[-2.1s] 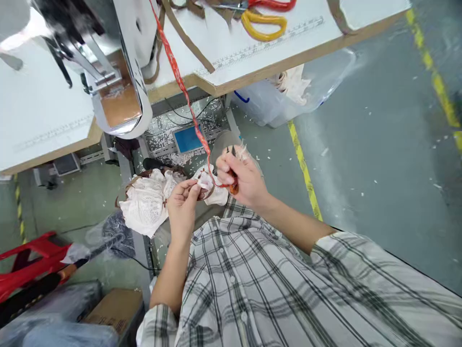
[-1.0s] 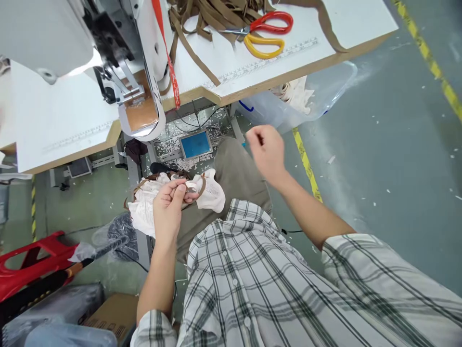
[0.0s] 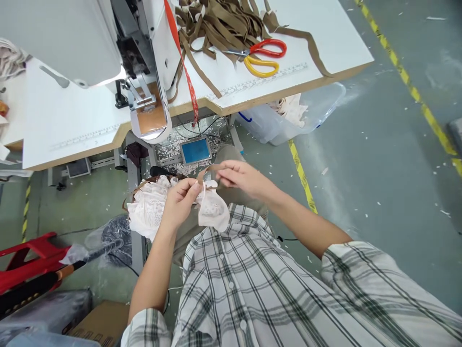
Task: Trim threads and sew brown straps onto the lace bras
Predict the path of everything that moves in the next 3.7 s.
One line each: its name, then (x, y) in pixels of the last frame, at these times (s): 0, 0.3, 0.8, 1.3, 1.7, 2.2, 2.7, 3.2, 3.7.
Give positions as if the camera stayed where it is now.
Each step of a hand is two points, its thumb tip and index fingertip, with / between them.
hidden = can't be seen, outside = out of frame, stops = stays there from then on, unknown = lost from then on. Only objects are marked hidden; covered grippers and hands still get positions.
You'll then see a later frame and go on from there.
white lace bra with brown straps: (212, 207) (201, 221) (223, 265) hidden (168, 167) (165, 160) (176, 162) (165, 154) (153, 139)
left hand: (200, 183)/(200, 193) (203, 186)/(206, 195) (224, 207)/(220, 196) unknown
right hand: (216, 171)/(218, 178) (233, 159)/(237, 152) (231, 212)/(227, 210) unknown

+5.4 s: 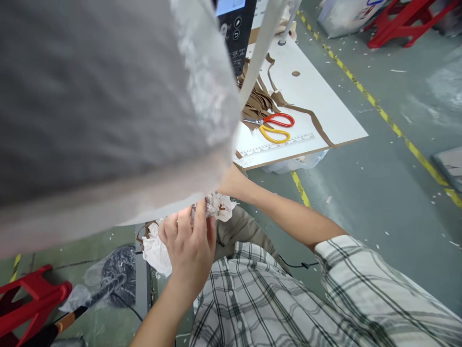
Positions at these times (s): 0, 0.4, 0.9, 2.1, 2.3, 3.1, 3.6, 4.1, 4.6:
white lace bra with brown straps: (215, 206) (215, 207) (206, 213) (198, 221) (209, 237) (209, 249) (210, 249) (225, 285) (220, 260)
left hand: (210, 218)/(204, 196) (211, 221)/(205, 201) (189, 214)/(178, 201) (192, 219)/(181, 227) (208, 238)/(192, 253) (205, 253)/(194, 269) (208, 253)/(192, 268) (200, 279)/(215, 274) (189, 254)/(186, 235)
right hand: (195, 170)/(197, 173) (198, 171)/(195, 171) (194, 171)/(193, 171) (209, 189)/(209, 192) (234, 268)/(231, 259) (232, 303)/(220, 294) (232, 300)/(223, 296) (245, 274)/(225, 242) (246, 235)/(241, 227)

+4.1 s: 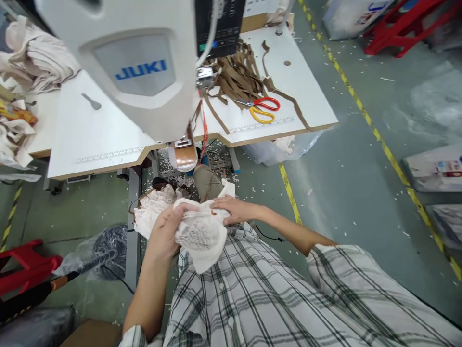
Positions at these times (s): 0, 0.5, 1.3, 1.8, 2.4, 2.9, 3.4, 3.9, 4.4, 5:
white lace bra with brown straps: (204, 227) (203, 217) (224, 209) (246, 190) (235, 184) (231, 185) (229, 185) (229, 184) (226, 183) (225, 176)
left hand: (183, 205)/(196, 211) (176, 196)/(175, 188) (187, 191)/(186, 183) (230, 199)/(239, 176) (231, 191)/(231, 198) (226, 194)/(225, 198) (226, 194)/(225, 197) (225, 193)/(224, 196) (224, 193)/(222, 197) (205, 183)/(203, 187)
right hand: (223, 226)/(210, 206) (228, 204)/(225, 198) (259, 209)/(263, 211) (254, 204)/(269, 207) (247, 194)/(243, 198) (243, 194)/(241, 197) (241, 193)/(239, 196) (241, 193)/(239, 195) (232, 195)/(230, 191) (262, 106)/(262, 97)

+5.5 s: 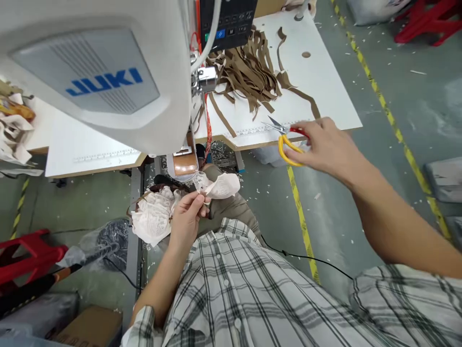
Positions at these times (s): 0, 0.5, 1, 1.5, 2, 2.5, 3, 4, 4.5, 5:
scissors with red and yellow handles: (289, 139) (236, 204) (234, 205) (233, 203) (229, 202) (230, 202) (234, 203) (228, 203) (259, 157) (234, 204)
right hand: (286, 151)/(291, 130) (238, 222)/(227, 195) (237, 220)/(226, 193) (232, 211)/(224, 188) (226, 207)/(221, 187) (228, 206)/(221, 188) (233, 207)/(227, 190) (227, 207)/(222, 189) (255, 162)/(255, 146) (234, 208)/(227, 191)

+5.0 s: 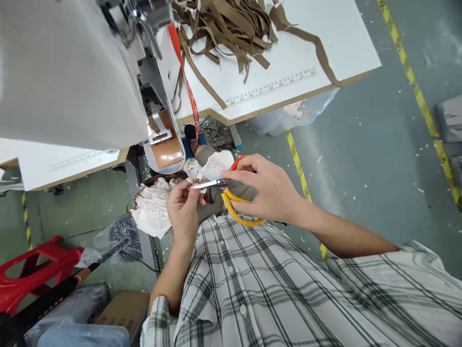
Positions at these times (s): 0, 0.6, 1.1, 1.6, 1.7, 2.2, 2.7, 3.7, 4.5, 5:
white lace bra with brown straps: (212, 167) (214, 164) (213, 163) (212, 164) (214, 165) (212, 167) (212, 167) (208, 170) (209, 170) (193, 185)
scissors with red and yellow handles: (232, 190) (227, 188) (224, 190) (223, 191) (225, 189) (227, 189) (223, 190) (245, 188) (258, 67) (265, 56)
left hand: (197, 186)/(194, 182) (199, 186)/(197, 182) (199, 188)/(195, 189) (201, 189)/(197, 193) (200, 189)/(196, 190) (196, 187)/(194, 186) (198, 188)/(196, 191) (195, 188)/(190, 186) (191, 191)/(184, 182) (176, 192)/(174, 199)
right hand: (233, 195)/(221, 177) (226, 193)/(215, 174) (222, 194)/(211, 175) (223, 196)/(212, 176) (224, 191)/(216, 172) (227, 193)/(216, 176) (223, 193)/(213, 175) (241, 194)/(230, 175) (252, 75)/(273, 52) (196, 117)/(191, 123)

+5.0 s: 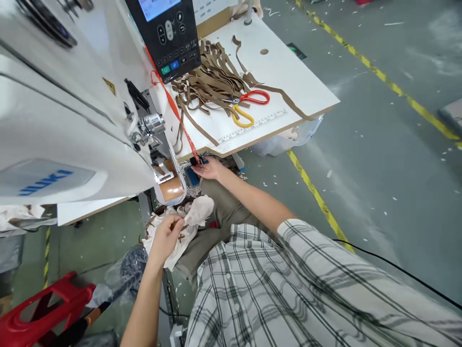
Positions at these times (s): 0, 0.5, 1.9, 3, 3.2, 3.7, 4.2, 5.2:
white lace bra with brown straps: (198, 212) (191, 204) (198, 197) (197, 200) (198, 200) (197, 205) (200, 204) (205, 211)
thread snips on red cord: (199, 161) hidden (204, 217) (213, 195) (212, 204) (257, 160) hidden hidden
left hand: (183, 219)/(182, 226) (177, 216)/(178, 212) (185, 217)/(186, 212) (186, 213)/(187, 211) (188, 213)/(189, 211) (183, 216)/(184, 214) (195, 224)/(196, 222) (155, 219)/(157, 215)

